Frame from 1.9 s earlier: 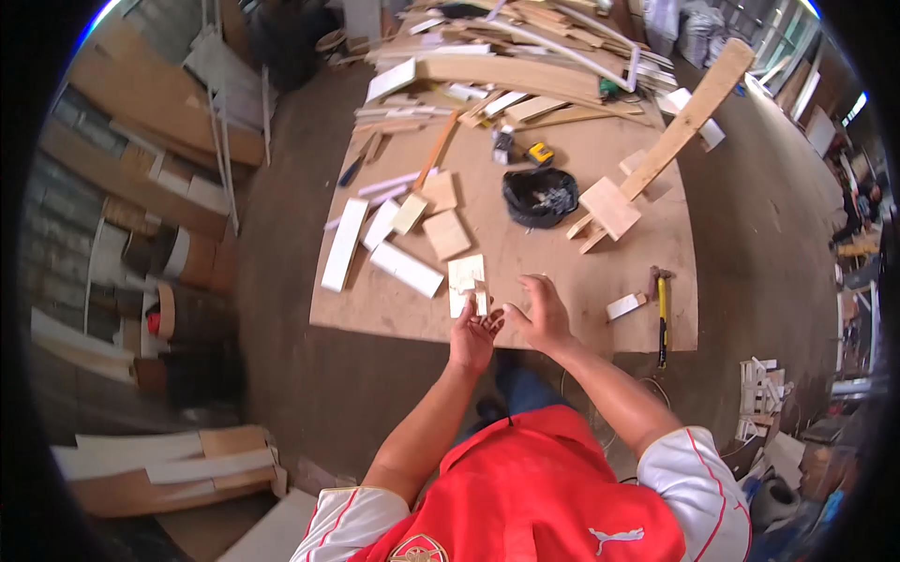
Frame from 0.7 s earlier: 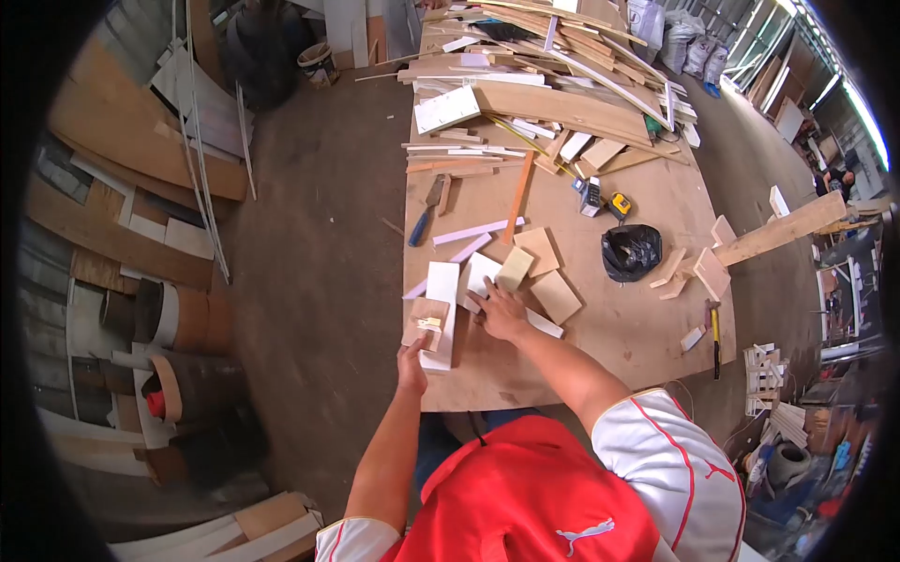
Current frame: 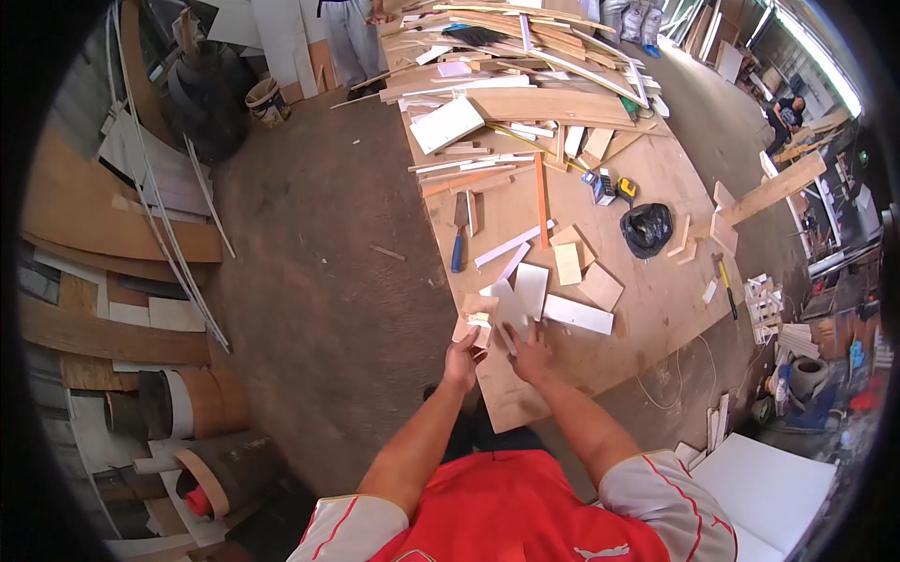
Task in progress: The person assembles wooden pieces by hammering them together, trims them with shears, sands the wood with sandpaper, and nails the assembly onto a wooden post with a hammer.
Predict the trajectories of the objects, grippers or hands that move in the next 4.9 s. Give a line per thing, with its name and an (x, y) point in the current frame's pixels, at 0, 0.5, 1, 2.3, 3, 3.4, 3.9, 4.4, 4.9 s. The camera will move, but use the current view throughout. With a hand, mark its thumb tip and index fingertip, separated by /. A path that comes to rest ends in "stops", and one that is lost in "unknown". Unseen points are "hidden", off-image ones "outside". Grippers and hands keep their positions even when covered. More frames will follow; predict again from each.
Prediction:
small T-shaped wooden assembly: (475, 322) (527, 332) (581, 376) (649, 279) (626, 282) (637, 292) (577, 330) (533, 356) (535, 335)
long white board: (508, 311) (508, 311) (508, 311) (508, 311) (508, 311) (508, 311) (508, 311) (525, 309) (589, 282)
long white board: (579, 315) (579, 315) (579, 315) (579, 315) (579, 315) (579, 315) (574, 313) (593, 303) (593, 303)
small cream wood block: (567, 263) (567, 263) (567, 263) (567, 263) (567, 263) (567, 263) (567, 263) (567, 263) (605, 252)
left hand: (473, 331)/(480, 326) (520, 339)/(523, 331) (580, 379)/(565, 362) (649, 285)/(649, 272) (629, 290)/(624, 280) (639, 303)/(638, 292) (580, 338)/(573, 328) (542, 358)/(533, 349) (544, 335)/(535, 326)
right hand: (510, 358)/(506, 324) (546, 326)/(535, 333) (603, 364)/(585, 371) (650, 248)/(647, 243) (635, 294)/(637, 280) (640, 305)/(642, 288) (606, 328)/(605, 306) (548, 343)/(551, 310) (585, 322)/(596, 292)

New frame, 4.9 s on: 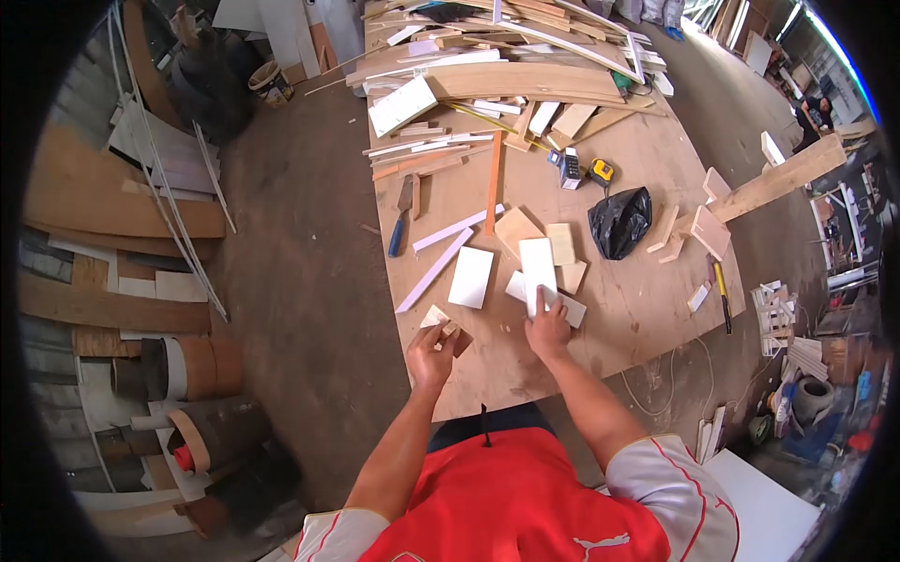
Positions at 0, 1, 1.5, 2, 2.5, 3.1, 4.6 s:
small T-shaped wooden assembly: (444, 332) (406, 329) (468, 315) (471, 317) (434, 351) (443, 355) (427, 346)
red-handled shears: hidden hidden hidden (299, 47) (299, 47) (299, 47) (509, 227)
long white board: (539, 275) (555, 272) (512, 277) stops
small cream wood block: (560, 243) (582, 241) stops
left hand: (455, 333)/(446, 321) (413, 337)/(409, 324) (479, 323)/(474, 311) (482, 323)/(474, 311) (444, 354)/(433, 342) (452, 357)/(443, 345) (433, 350)/(422, 341)
right hand: (527, 320)/(542, 288) (518, 314)/(553, 298) (501, 333)/(518, 302) (503, 315)/(512, 296) (465, 330)/(471, 309) (492, 321)/(499, 306) (491, 297)/(481, 289)

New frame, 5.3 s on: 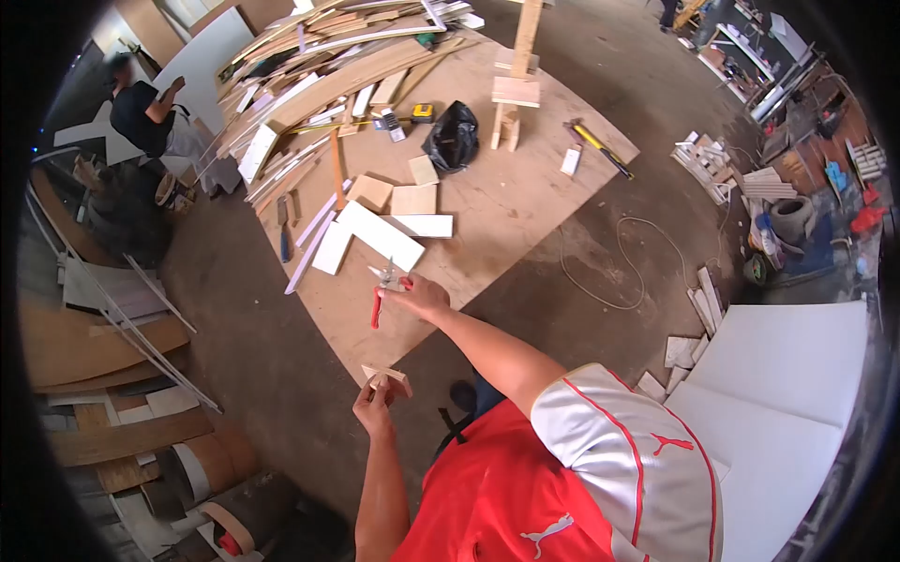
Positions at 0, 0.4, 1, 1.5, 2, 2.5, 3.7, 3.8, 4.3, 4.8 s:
small T-shaped wooden assembly: (387, 379) (450, 354) (581, 321) (682, 365) (737, 271) (751, 269) (728, 312) (730, 309) (745, 271) (752, 249)
red-handled shears: (387, 285) (521, 346) (715, 308) (782, 353) (793, 240) (774, 204) (808, 255) (809, 253) (791, 228) (780, 214)
left hand: (384, 379)/(382, 374) (457, 368)/(449, 357) (593, 337)/(583, 327) (685, 375)/(674, 375) (752, 283)/(745, 279) (759, 264)/(745, 256) (732, 288)/(718, 284) (733, 284)/(722, 281) (755, 273)/(740, 262) (758, 261)/(753, 250)
right hand: (384, 294)/(410, 288) (466, 347)/(468, 349) (627, 351)/(608, 316) (715, 331)/(686, 342) (736, 270)/(737, 254) (762, 232)/(759, 202) (749, 267)/(752, 255) (748, 268)/(750, 256) (742, 233)/(747, 220) (746, 207)/(751, 201)

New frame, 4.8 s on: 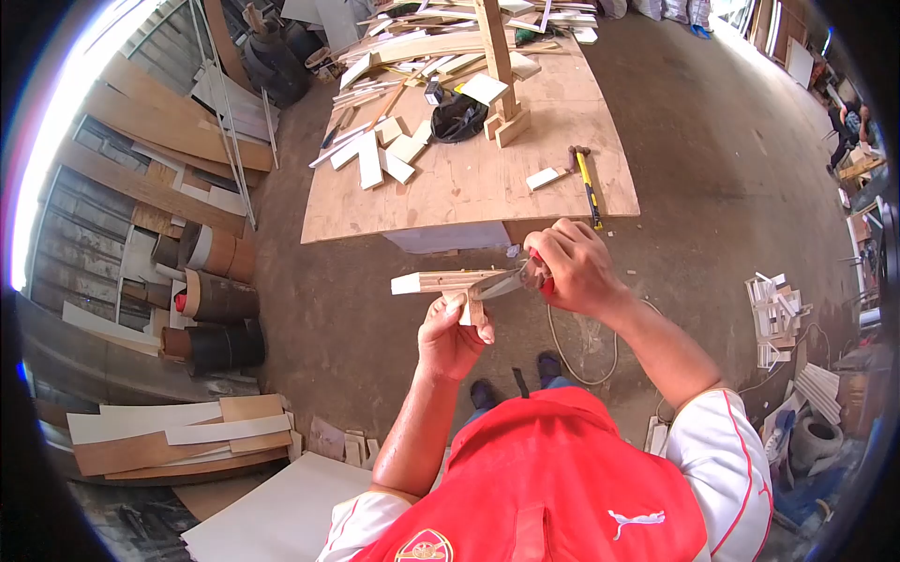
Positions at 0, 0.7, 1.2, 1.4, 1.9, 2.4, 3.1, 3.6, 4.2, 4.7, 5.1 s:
small T-shaped wooden assembly: (450, 285) (460, 283) (469, 282) (472, 283) (470, 276) (477, 271) (445, 291) (451, 294) (462, 282) (468, 274) (482, 268)
red-handled shears: (523, 277) (528, 277) (534, 275) (535, 273) (532, 263) (536, 240) (519, 281) (522, 284) (532, 274) (536, 267) (548, 259)
left hand: (447, 305)/(471, 298) (452, 305)/(483, 303) (459, 298)/(483, 301) (459, 299)/(483, 304) (456, 295)/(484, 296) (461, 288)/(491, 281) (464, 291)/(463, 270) (477, 293)/(477, 282) (476, 304)/(483, 264) (479, 295)/(493, 260) (493, 289)/(509, 256)
right hand: (541, 261)/(537, 250) (544, 256)/(553, 254) (550, 252)/(559, 250) (550, 249)/(559, 246) (547, 239)/(544, 229) (556, 229)/(557, 220) (539, 287)/(536, 267) (536, 291)/(537, 274) (552, 269)/(549, 253) (554, 253)/(557, 242) (568, 237)/(573, 229)

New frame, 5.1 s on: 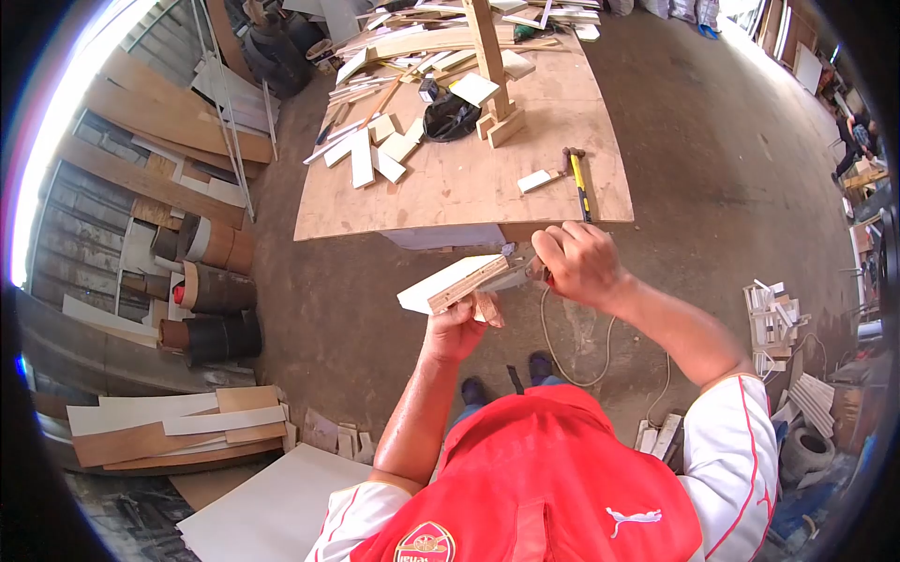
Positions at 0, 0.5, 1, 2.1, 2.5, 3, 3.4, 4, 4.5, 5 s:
small T-shaped wooden assembly: (453, 285) (437, 256) (402, 187) (501, 154) (487, 143) (384, 217) (306, 264) (302, 191) (299, 162) (262, 197)
red-handled shears: (523, 275) (500, 240) (448, 189) (439, 170) stops
folded brown sandpaper: hidden hidden (545, 146) (564, 142) (531, 118) (388, 183) (292, 260) (285, 160) (280, 146) (230, 199)
left hand: (461, 309)/(482, 272) (435, 264)/(454, 254) (406, 189)/(415, 186) (508, 158)/(513, 157) (495, 147)/(502, 146) (403, 218)/(407, 201) (322, 275)/(324, 251) (317, 194)/(323, 178) (306, 172)/(316, 153) (267, 212)/(277, 200)
right hand: (543, 256)/(547, 248) (507, 263)/(512, 226) (436, 199)/(451, 180) (556, 164)/(565, 156) (539, 142)/(533, 128) (420, 211)/(409, 182) (336, 270)/(320, 243) (325, 182)/(311, 159) (316, 173)/(307, 150) (265, 222)/(261, 198)

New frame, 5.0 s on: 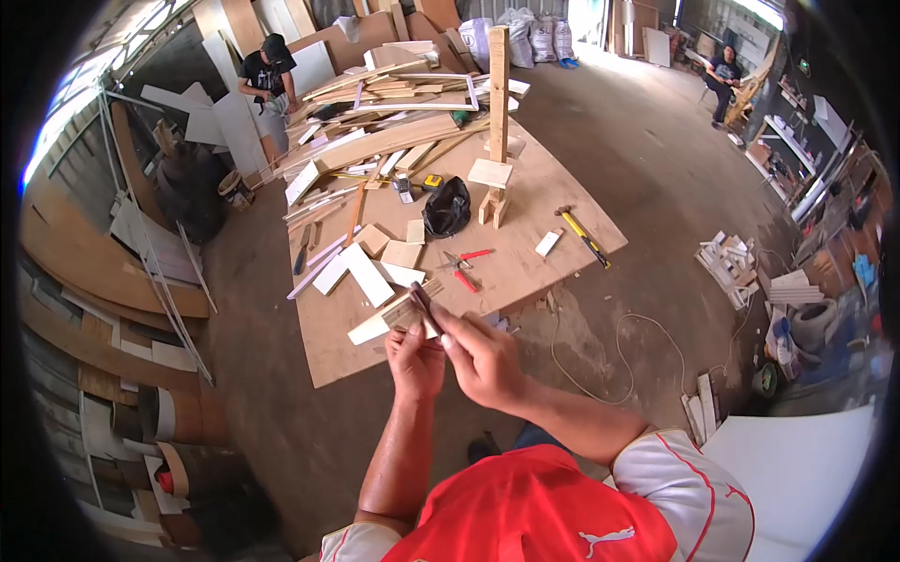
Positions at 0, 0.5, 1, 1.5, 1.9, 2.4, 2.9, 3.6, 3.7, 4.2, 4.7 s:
small T-shaped wooden assembly: (395, 313) (420, 340) (489, 326) (513, 313) (529, 326) (513, 344) (479, 362) (445, 370) (432, 365) (437, 356) (449, 347)
folded brown sandpaper: (425, 306) (447, 350) (534, 346) (571, 332) (581, 318) (565, 342) (527, 371) (465, 367) (458, 385) (457, 369) (468, 357)
left hand: (415, 330)/(423, 311) (437, 353)/(450, 346) (509, 345)/(521, 335) (528, 335)/(541, 315) (546, 334)/(556, 328) (531, 358)/(542, 348) (502, 378)/(513, 362) (462, 381)/(476, 372) (453, 377)/(466, 370) (460, 370)/(473, 364) (468, 366)/(479, 352)
right hand: (451, 334)/(438, 304) (470, 373)/(460, 340) (544, 363)/(541, 331) (570, 352)/(568, 323) (578, 343)/(577, 309) (566, 364)/(564, 331) (536, 386)/(530, 355) (489, 387)/(478, 353) (485, 393)/(474, 366) (489, 385)/(477, 354) (497, 375)/(485, 345)

